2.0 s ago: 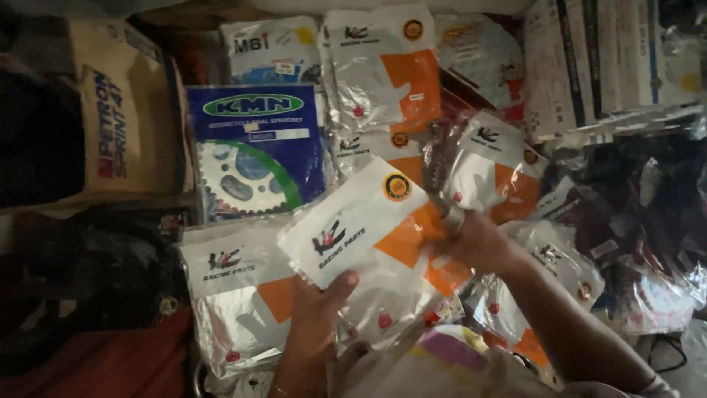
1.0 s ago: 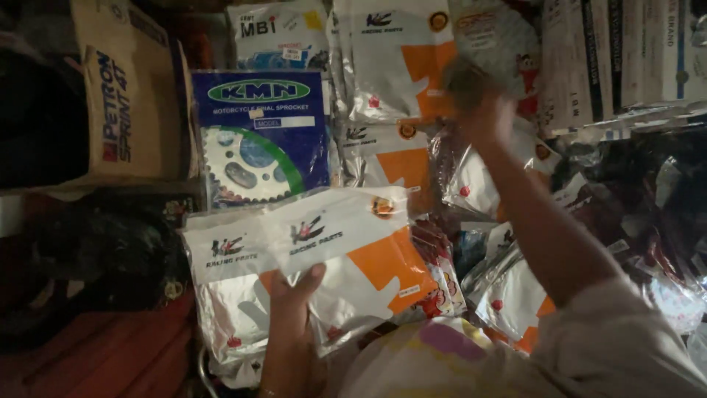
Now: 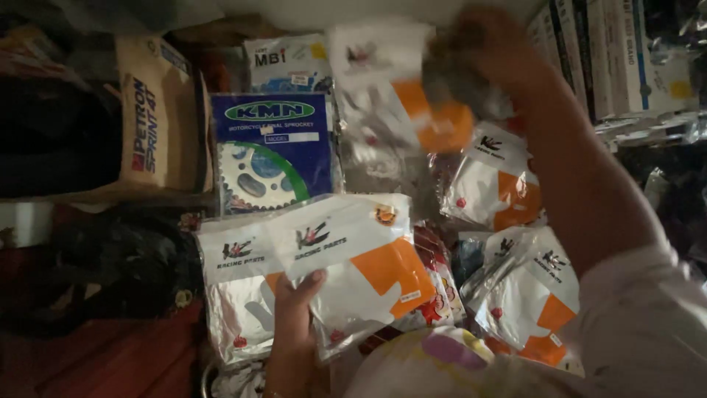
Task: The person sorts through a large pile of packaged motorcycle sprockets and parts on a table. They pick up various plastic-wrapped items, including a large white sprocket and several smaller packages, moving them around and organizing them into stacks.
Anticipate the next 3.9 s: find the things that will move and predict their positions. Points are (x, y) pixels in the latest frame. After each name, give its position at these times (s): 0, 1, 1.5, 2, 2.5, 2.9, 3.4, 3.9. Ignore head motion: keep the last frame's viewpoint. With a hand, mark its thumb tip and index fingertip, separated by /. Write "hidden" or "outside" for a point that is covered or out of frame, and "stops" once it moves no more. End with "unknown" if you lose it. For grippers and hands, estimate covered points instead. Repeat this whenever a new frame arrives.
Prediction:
dark cleaning rag: (453, 72) (521, 201) (483, 150) (446, 99) (490, 278) (511, 369) (534, 393) outside
white and orange Racing Parts packet: (353, 269) (383, 76) (390, 88) (401, 80) (378, 93) stops
white and orange Racing Parts packet: (398, 97) (440, 69) hidden hidden hidden hidden hidden hidden
red and white GRS sprocket packet: (435, 285) (435, 285) (435, 285) (435, 285) (391, 285) (381, 289) (391, 287) (417, 326)
left hand: (316, 279)/(310, 269) (355, 53)/(336, 39) (363, 62)/(342, 37) (365, 36)/(357, 6) (410, 236)/(394, 199) (407, 256)/(389, 237) (422, 262)/(398, 239) (432, 253)/(445, 233)
right hand: (462, 58)/(460, 33) (526, 186)/(526, 171) (421, 89)/(434, 58) (451, 82)/(457, 55) (485, 272)/(490, 244) (509, 368)/(512, 339) (538, 391)/(545, 366) outside

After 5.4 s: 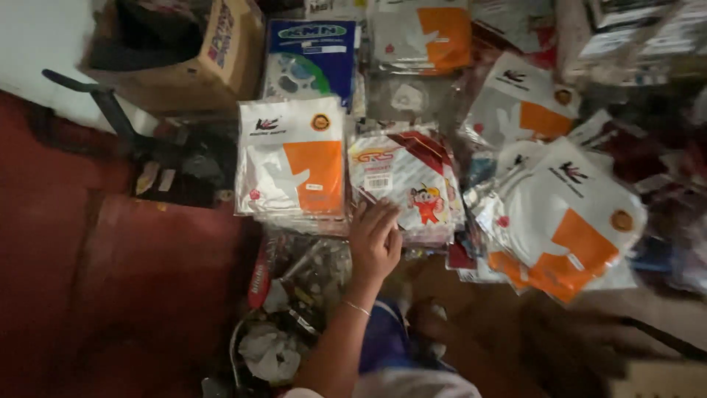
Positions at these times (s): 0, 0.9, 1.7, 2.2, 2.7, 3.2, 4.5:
dark cleaning rag: hidden (409, 182) (470, 181) (481, 160) (429, 168) (480, 190) (518, 205)
red and white GRS sprocket packet: (403, 186) (405, 179) (395, 190) (395, 187) (398, 197) (396, 210) (451, 175)
left hand: (394, 224)/(403, 210) (381, 231)/(384, 228) (356, 211)/(356, 226) (440, 220)/(436, 208) (392, 245)/(389, 217) (366, 208)/(366, 208) (428, 169)/(423, 158)
right hand: (412, 316)/(404, 309) (414, 178)/(408, 154) (472, 186)/(460, 161) (487, 162)/(479, 138) (423, 189)/(411, 161) (479, 204)/(477, 191) (497, 201)/(500, 183)

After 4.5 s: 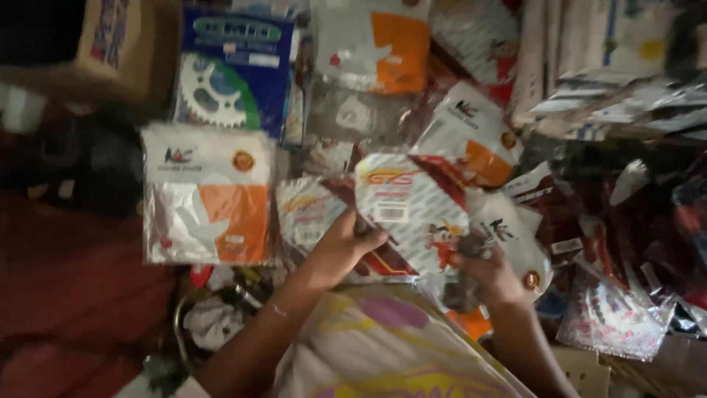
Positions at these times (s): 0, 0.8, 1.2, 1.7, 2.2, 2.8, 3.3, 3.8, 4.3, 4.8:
dark cleaning rag: (468, 271) (459, 96) (381, 90) (383, 196) (384, 196) (445, 240) (386, 208) (327, 176) (337, 178) (411, 205)
red and white GRS sprocket packet: (411, 216) (388, 33) (388, 33) (388, 33) (388, 33) (388, 33) hidden hidden hidden hidden
red and white GRS sprocket packet: (315, 221) (371, 181) (355, 221) (334, 226) (334, 229) (379, 191) (381, 28) (368, 41) stops
red and white GRS sprocket packet: hidden hidden hidden hidden hidden (370, 268) (349, 218) (342, 211) (339, 229) (348, 225)
left hand: (385, 230)/(382, 211) (334, 178)/(334, 160) (356, 257)/(348, 222) (314, 255)/(294, 220) (311, 257)/(307, 235) (354, 212)/(330, 182) (319, 235)/(317, 217) (320, 246)/(293, 213) (322, 252)/(296, 220) (313, 240)/(301, 241)
right hand: (449, 265)/(455, 242) (443, 95)/(454, 105) (369, 102)/(368, 75) (373, 218)/(355, 191) (372, 249)/(350, 225) (423, 220)/(427, 197) (420, 39)/(426, 16) (335, 205)/(314, 185) (327, 228)/(307, 198) (423, 225)/(406, 205)

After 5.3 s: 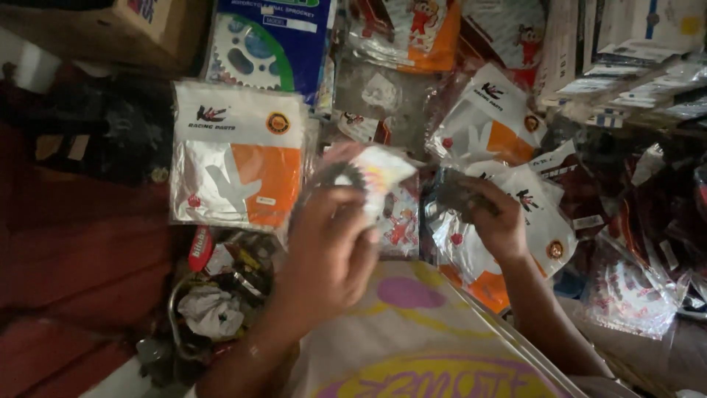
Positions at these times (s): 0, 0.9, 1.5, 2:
dark cleaning rag: (455, 193) (419, 158) (462, 191) (462, 178)
red and white GRS sprocket packet: (356, 190) (400, 201) (419, 207) (400, 175)
left hand: (375, 232)/(369, 223) (367, 255)/(382, 226) (403, 251)/(421, 216) (376, 197)/(370, 180)
right hand: (474, 210)/(463, 184) (412, 190)/(394, 163) (460, 218)/(459, 171) (464, 174)/(468, 149)

